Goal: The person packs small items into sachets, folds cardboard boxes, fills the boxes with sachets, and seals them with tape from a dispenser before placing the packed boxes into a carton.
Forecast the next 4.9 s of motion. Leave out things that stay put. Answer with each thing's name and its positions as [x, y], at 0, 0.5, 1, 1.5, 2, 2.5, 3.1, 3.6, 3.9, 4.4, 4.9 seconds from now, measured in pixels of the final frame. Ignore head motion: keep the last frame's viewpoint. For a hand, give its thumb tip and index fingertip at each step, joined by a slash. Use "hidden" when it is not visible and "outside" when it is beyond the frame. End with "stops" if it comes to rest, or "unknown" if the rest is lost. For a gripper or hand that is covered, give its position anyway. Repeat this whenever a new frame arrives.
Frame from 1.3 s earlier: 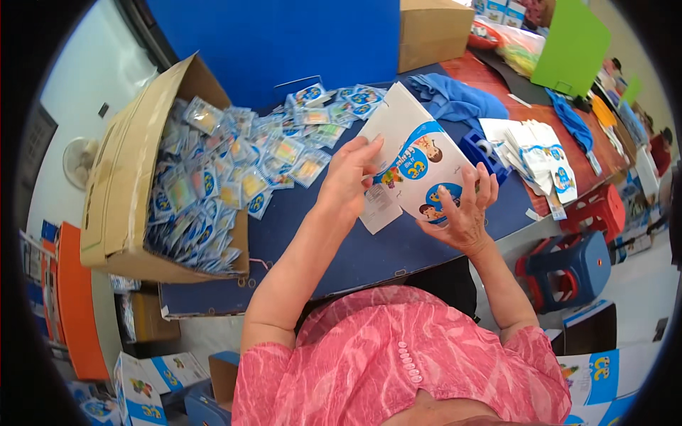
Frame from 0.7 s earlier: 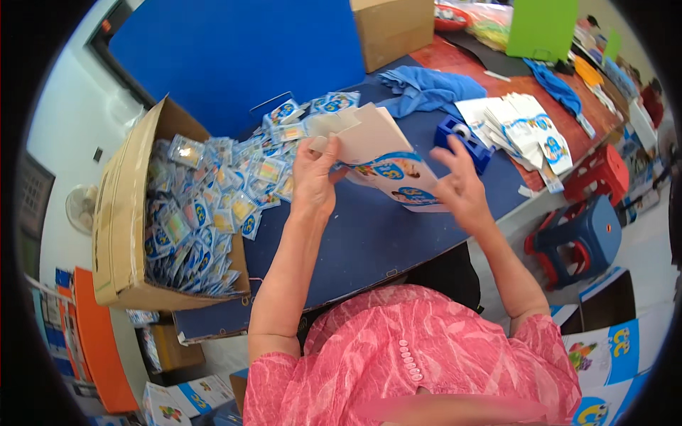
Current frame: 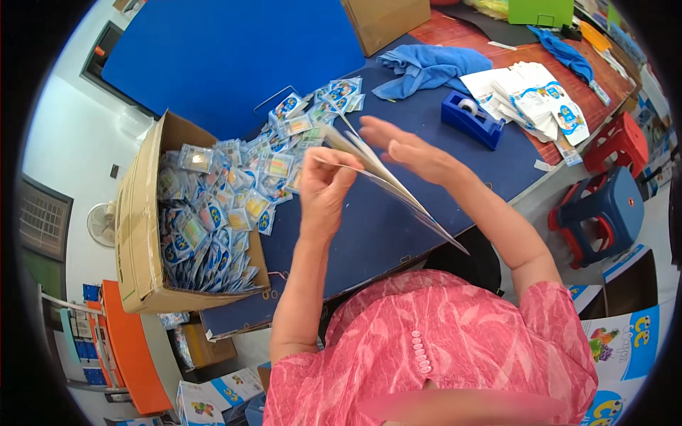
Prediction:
white printed cardboard box: [389, 194] [365, 213] [358, 162] [347, 166] [332, 140] [368, 150] [382, 179] [383, 178] [378, 184] [393, 195] [395, 199]
flat printed box blank: [375, 165] [430, 81] [536, 95] stops
left hand: [355, 170]/[334, 161] [318, 180]/[304, 177] [342, 162]/[317, 156] [363, 196]/[347, 200] [359, 166]/[324, 138] [373, 208]/[356, 206] [391, 223]/[377, 215] [386, 224]/[372, 199] [378, 225]/[372, 199] [372, 203]/[371, 184] [370, 192]/[347, 175]
right hand: [385, 144]/[367, 122] [475, 75]/[469, 77] [482, 86]/[466, 79] [396, 154]/[380, 127] [390, 145]/[385, 140] [416, 100]/[414, 86] [403, 224]/[398, 194] [395, 219]/[387, 186] [416, 171]/[407, 152] [400, 174]/[390, 157] [409, 186]/[401, 162]

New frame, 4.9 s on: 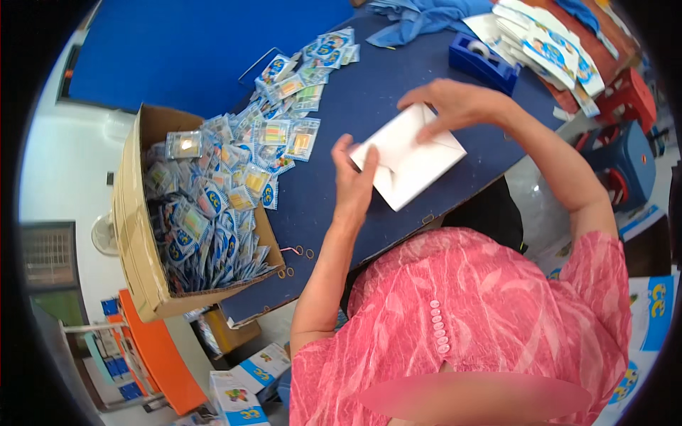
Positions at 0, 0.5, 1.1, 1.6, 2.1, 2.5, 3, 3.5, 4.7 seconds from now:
white printed cardboard box: [409, 157] [391, 111] [436, 70] [409, 65] stops
heap of blue and clear sachets: [206, 202] [206, 202] [206, 202] [206, 202] [217, 212] [233, 195] [269, 169] [268, 181] [278, 179]
blue and clear sachet: hidden hidden hidden hidden hidden hidden hidden [391, 145] [404, 155]
left hand: [381, 151]/[351, 135] [433, 182]/[397, 131] [404, 163]/[386, 134] [324, 131]/[295, 120] [257, 237]/[237, 262] [264, 190]/[249, 196] [317, 171]/[291, 155] [283, 187]/[263, 182] [373, 178]/[361, 171]
right hand: [423, 141]/[411, 114] [431, 129]/[411, 98] [463, 114]/[458, 111] [279, 167]/[262, 146] [214, 208]/[189, 213] [281, 163]/[257, 168] [372, 142]/[349, 126] [395, 161]/[378, 130] [412, 151]/[408, 148]

